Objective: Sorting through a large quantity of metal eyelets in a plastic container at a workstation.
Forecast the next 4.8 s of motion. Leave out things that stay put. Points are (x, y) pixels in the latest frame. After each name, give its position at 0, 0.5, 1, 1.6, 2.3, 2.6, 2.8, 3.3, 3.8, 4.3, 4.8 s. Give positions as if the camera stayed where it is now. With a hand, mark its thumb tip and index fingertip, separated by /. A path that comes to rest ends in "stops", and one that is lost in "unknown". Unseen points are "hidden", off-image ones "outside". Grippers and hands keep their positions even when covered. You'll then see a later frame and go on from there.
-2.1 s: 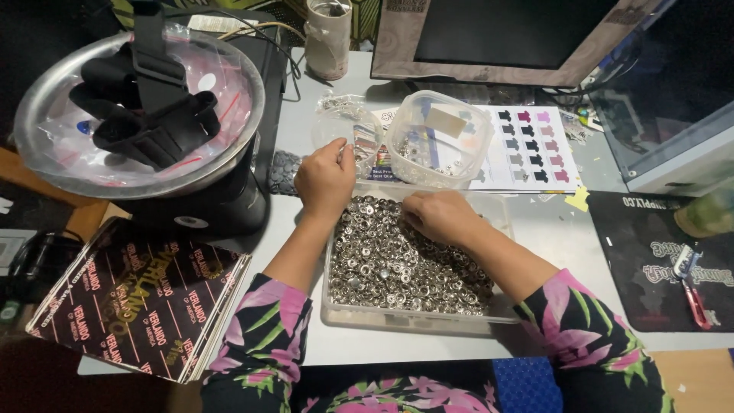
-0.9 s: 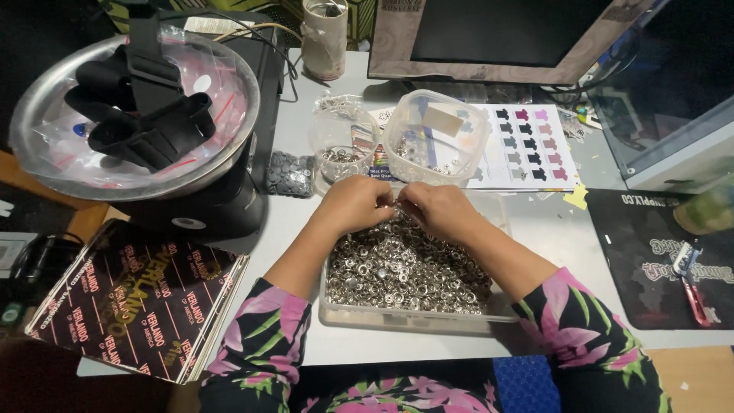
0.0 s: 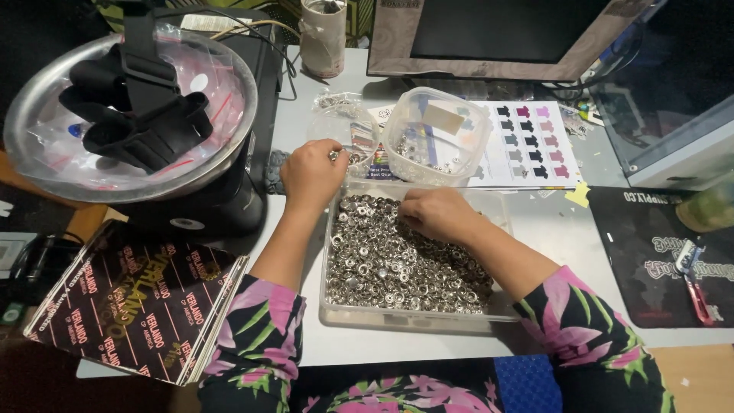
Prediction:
left hand: (342, 155)/(341, 151) (382, 191)/(387, 181) (366, 216)/(366, 217) (380, 214)/(388, 215) (392, 219)/(396, 214) (386, 205)/(393, 206) (384, 207)/(392, 206) (376, 218)/(382, 212) (377, 221)/(381, 215) (379, 221)/(380, 215) (388, 214)/(393, 209)
right hand: (405, 221)/(405, 217) (410, 230)/(409, 226) (401, 231)/(392, 226) (403, 240)/(399, 232) (401, 220)/(403, 214) (402, 207)/(398, 204) (406, 205)/(403, 202) (398, 226)/(402, 220) (399, 227)/(401, 221) (392, 221)/(395, 217) (401, 216)/(391, 209)

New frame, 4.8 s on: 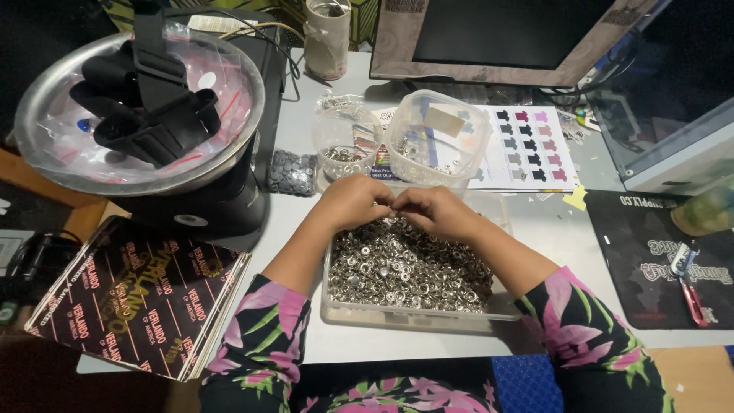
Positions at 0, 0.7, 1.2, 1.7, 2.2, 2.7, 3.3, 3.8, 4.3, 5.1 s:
silver metal eyelet: (392, 208) (396, 201) (332, 153) hidden hidden hidden hidden hidden hidden hidden
silver metal eyelet: hidden hidden hidden hidden hidden hidden hidden (432, 226) (427, 226) (342, 151)
left hand: (390, 214)/(394, 209) (389, 205)/(393, 206) (342, 150)/(340, 154) (376, 171)/(380, 168) (390, 215)/(393, 203) (380, 163)/(379, 161) (372, 161)/(373, 159) (429, 232)/(424, 228) (421, 231)/(417, 229) (356, 153)/(353, 151)
right hand: (402, 216)/(392, 209) (409, 210)/(397, 198) (395, 223)/(388, 219) (376, 231)/(371, 229) (406, 213)/(399, 210) (452, 206)/(439, 202) (438, 240)/(434, 234) (434, 229)/(434, 226) (431, 229)/(430, 228) (435, 255)/(415, 247)

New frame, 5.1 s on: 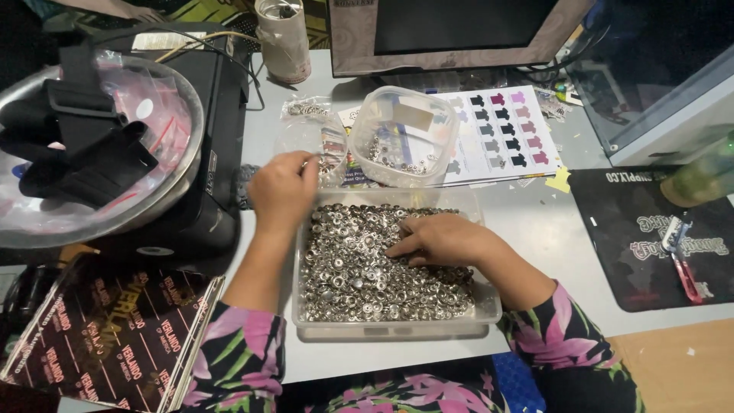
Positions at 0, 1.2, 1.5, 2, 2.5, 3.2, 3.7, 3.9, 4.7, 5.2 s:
silver metal eyelet: hidden hidden hidden hidden hidden (348, 214) (295, 173) (298, 174) hidden hidden
silver metal eyelet: hidden hidden hidden hidden hidden hidden hidden hidden (395, 234) (323, 179)
left hand: (320, 165)/(317, 162) (367, 254)/(367, 252) (379, 250)/(381, 248) (381, 245)/(388, 243) (383, 248)/(391, 244) (371, 198)/(367, 204) (308, 163)/(304, 171) (311, 165)/(307, 170) (394, 238)/(390, 232) (339, 169)/(334, 167)
right hand: (411, 262)/(391, 255) (425, 246)/(417, 244) (412, 243)/(409, 240) (417, 242)/(405, 241) (420, 242)/(404, 237) (413, 230)/(402, 228) (419, 252)/(408, 248) (420, 251)/(407, 246) (403, 240)/(402, 235) (414, 247)/(400, 241)

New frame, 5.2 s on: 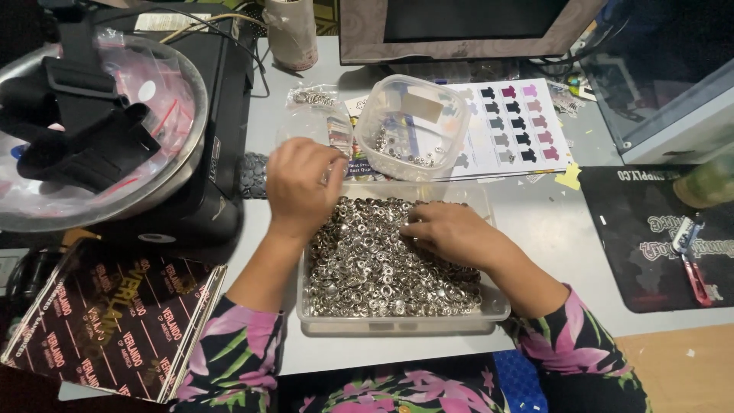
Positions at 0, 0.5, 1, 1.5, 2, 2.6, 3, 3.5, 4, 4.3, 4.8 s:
silver metal eyelet: (329, 170) (304, 163) hidden hidden hidden hidden hidden hidden hidden hidden hidden
left hand: (345, 160)/(341, 159) (314, 156)/(310, 159) (324, 157)/(318, 162) (369, 256)/(380, 243) (371, 248)/(376, 245) (374, 238)/(380, 236) (369, 250)/(376, 244) (382, 238)/(383, 236) (362, 181)/(369, 170) (316, 154)/(314, 147) (412, 237)/(406, 225)
right hand: (419, 242)/(406, 235) (426, 249)/(419, 246) (429, 249)/(424, 250) (420, 282)/(406, 275) (420, 240)/(412, 239) (427, 239)/(417, 240) (425, 239)/(419, 235) (428, 250)/(422, 249) (422, 240)/(415, 238) (421, 238)/(415, 238) (416, 232)/(405, 237)

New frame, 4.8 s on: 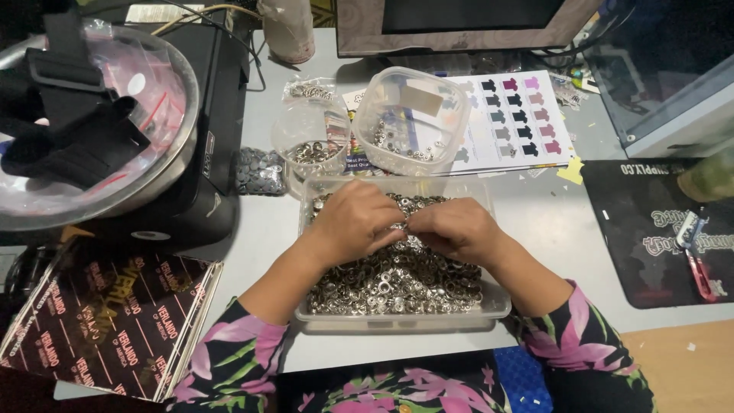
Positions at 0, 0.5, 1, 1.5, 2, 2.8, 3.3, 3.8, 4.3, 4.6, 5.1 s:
left hand: (411, 233)/(404, 221) (349, 169)/(352, 169) (313, 154)/(308, 161) (315, 154)/(311, 162) (344, 164)/(352, 160) (386, 235)/(378, 227) (358, 174)/(363, 173) (319, 152)/(321, 158) (319, 153)/(319, 156) (379, 201)/(376, 189) (400, 238)/(393, 236)
right hand: (414, 227)/(403, 233) (417, 221)/(404, 216) (441, 208)/(428, 209) (436, 213)/(417, 210) (421, 237)/(399, 225) (411, 250)/(382, 231) (411, 233)/(400, 225) (427, 263)/(420, 262) (420, 268)/(418, 266) (406, 227)/(408, 224) (404, 242)/(409, 239)

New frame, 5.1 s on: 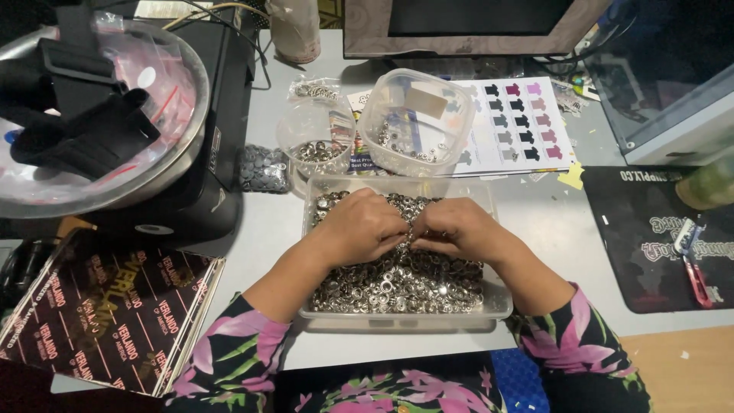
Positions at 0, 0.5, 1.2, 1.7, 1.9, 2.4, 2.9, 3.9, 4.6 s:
silver metal eyelet: (409, 234) (309, 156) (307, 157) hidden hidden hidden hidden hidden hidden
left hand: (406, 239)/(398, 237) (320, 147)/(319, 148) (316, 149)/(315, 151) (384, 188)/(375, 193) (393, 221)/(386, 220) (400, 234)/(396, 228) (403, 235)/(385, 240) (400, 243)/(394, 238) (404, 238)/(398, 232)
right hand: (410, 243)/(414, 240) (443, 213)/(429, 210) (431, 224)/(419, 225) (438, 245)/(426, 237) (435, 247)/(428, 238) (414, 239)/(417, 240) (418, 228)/(410, 227) (420, 238)/(408, 232) (417, 238)/(414, 233)

